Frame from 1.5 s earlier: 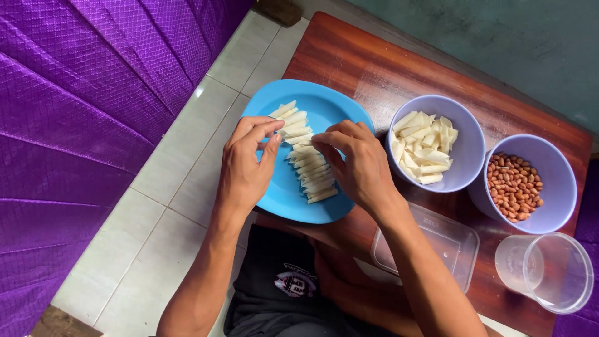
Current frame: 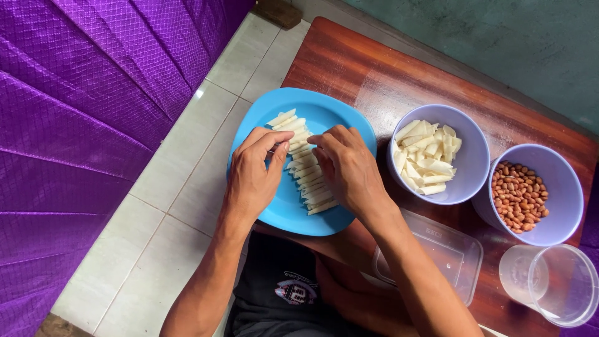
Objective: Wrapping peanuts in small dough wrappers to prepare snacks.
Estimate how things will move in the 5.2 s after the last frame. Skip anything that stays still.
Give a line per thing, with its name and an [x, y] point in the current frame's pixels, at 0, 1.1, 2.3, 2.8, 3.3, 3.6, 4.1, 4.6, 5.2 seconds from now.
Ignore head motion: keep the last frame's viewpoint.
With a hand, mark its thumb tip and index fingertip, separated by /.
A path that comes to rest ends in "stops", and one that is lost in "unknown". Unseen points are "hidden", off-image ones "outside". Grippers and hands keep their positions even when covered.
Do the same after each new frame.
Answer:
small white dough wrapper: hidden [474, 184] [455, 189] [488, 230] [496, 256] [491, 260] [491, 275] [492, 280] [486, 280]
left hand: [285, 144]/[293, 135] [442, 208]/[456, 196] [445, 197]/[446, 172] [492, 233]/[505, 201] [496, 252]/[516, 248] [502, 273]/[506, 251] [506, 273]/[521, 264] [502, 272]/[507, 246] [500, 278]/[493, 275]
right hand: [316, 147]/[309, 142] [459, 202]/[457, 197] [477, 199]/[467, 195] [511, 241]/[498, 232] [511, 258]/[515, 247] [516, 277]/[510, 269] [493, 287]/[505, 267] [490, 292]/[508, 271] [492, 289]/[484, 283]

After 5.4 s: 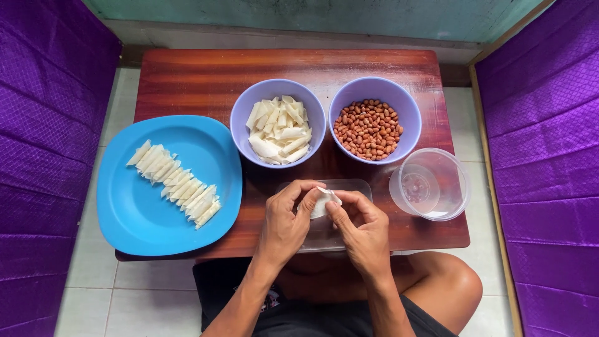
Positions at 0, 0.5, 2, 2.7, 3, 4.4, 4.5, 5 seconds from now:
small white dough wrapper: [324, 202] [324, 210] [326, 201] [326, 197] [323, 202] [336, 203] [331, 204] [335, 208]
left hand: [322, 194]/[323, 189] [326, 192]/[333, 196] [318, 188]/[330, 176] [323, 185]/[327, 196] [326, 194]/[324, 198] [331, 193]/[331, 200] [338, 200]/[333, 203] [334, 195]/[322, 219]
right hand: [328, 207]/[327, 198] [331, 195]/[329, 189] [341, 187]/[335, 189] [356, 187]/[332, 183] [332, 193]/[329, 191] [350, 185]/[339, 189] [347, 187]/[338, 190] [344, 189]/[334, 195]

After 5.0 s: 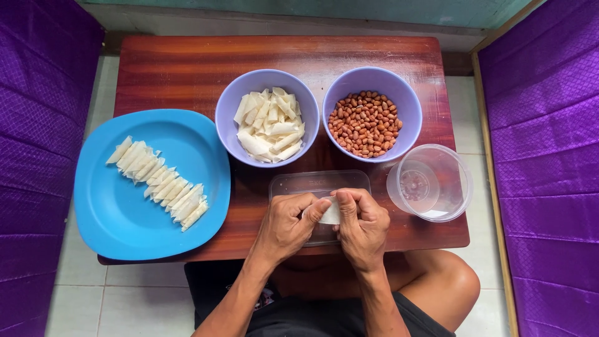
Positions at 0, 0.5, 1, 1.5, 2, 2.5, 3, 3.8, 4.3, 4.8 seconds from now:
small white dough wrapper: [329, 212] [332, 207] [334, 207] [331, 206] [333, 207] [326, 214] [321, 210] [324, 207] [327, 205] [325, 229]
left hand: [328, 199]/[316, 224] [323, 197]/[314, 223] [325, 199]/[314, 215] [307, 184]/[318, 209] [323, 200]/[312, 215] [331, 202]/[327, 216] [325, 197]/[321, 214] [322, 195]/[310, 219] [319, 201]/[324, 213] [315, 224]/[324, 202]
right hand: [339, 192]/[329, 197] [350, 187]/[337, 191] [355, 188]/[341, 191] [355, 188]/[341, 190] [353, 189]/[339, 192] [340, 193]/[328, 199] [335, 196]/[324, 189] [337, 192]/[325, 197] [326, 206]/[323, 200] [333, 243]/[326, 233]

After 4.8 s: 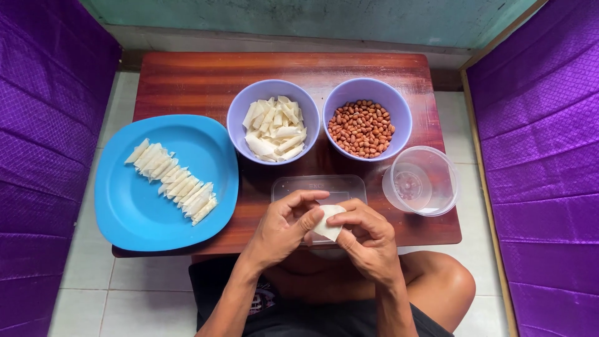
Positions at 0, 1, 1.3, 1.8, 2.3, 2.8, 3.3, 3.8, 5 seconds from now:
small white dough wrapper: [328, 221] [325, 210] [326, 207] [326, 211] [325, 212] [330, 208] [319, 196] [321, 202] [325, 194]
left hand: [320, 215]/[327, 197] [317, 208]/[324, 203] [312, 209]/[318, 202] [318, 209]/[327, 210] [320, 210]/[329, 209] [313, 209]/[323, 207] [299, 200]/[305, 190] [310, 205]/[316, 195] [347, 96]/[355, 92]
right hand: [336, 235]/[330, 224] [336, 201]/[331, 200] [341, 199]/[337, 200] [337, 204]/[334, 203] [334, 205]/[332, 203] [342, 198]/[339, 198] [319, 230]/[320, 211] [328, 215]/[330, 218] [358, 120]/[357, 115]

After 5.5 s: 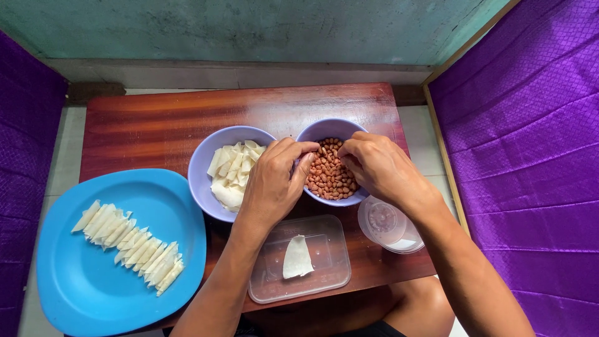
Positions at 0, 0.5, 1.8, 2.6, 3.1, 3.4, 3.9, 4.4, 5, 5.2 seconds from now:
small white dough wrapper: [297, 257] [297, 257] [297, 257] [297, 257] [301, 274] [296, 268] stops
left hand: [310, 156]/[319, 149] [312, 157]/[317, 150] [313, 160]/[318, 151] [313, 160]/[320, 152] [298, 282]/[299, 273] [292, 296]/[294, 291] [290, 295]/[291, 292] [292, 291]/[290, 288] [293, 289]/[289, 283] [293, 293]/[292, 279]
right hand: [348, 160]/[346, 161] [327, 168]/[329, 167] [328, 169]/[331, 165] [337, 168]/[339, 170] [319, 281]/[310, 283] [302, 290]/[299, 288] stops

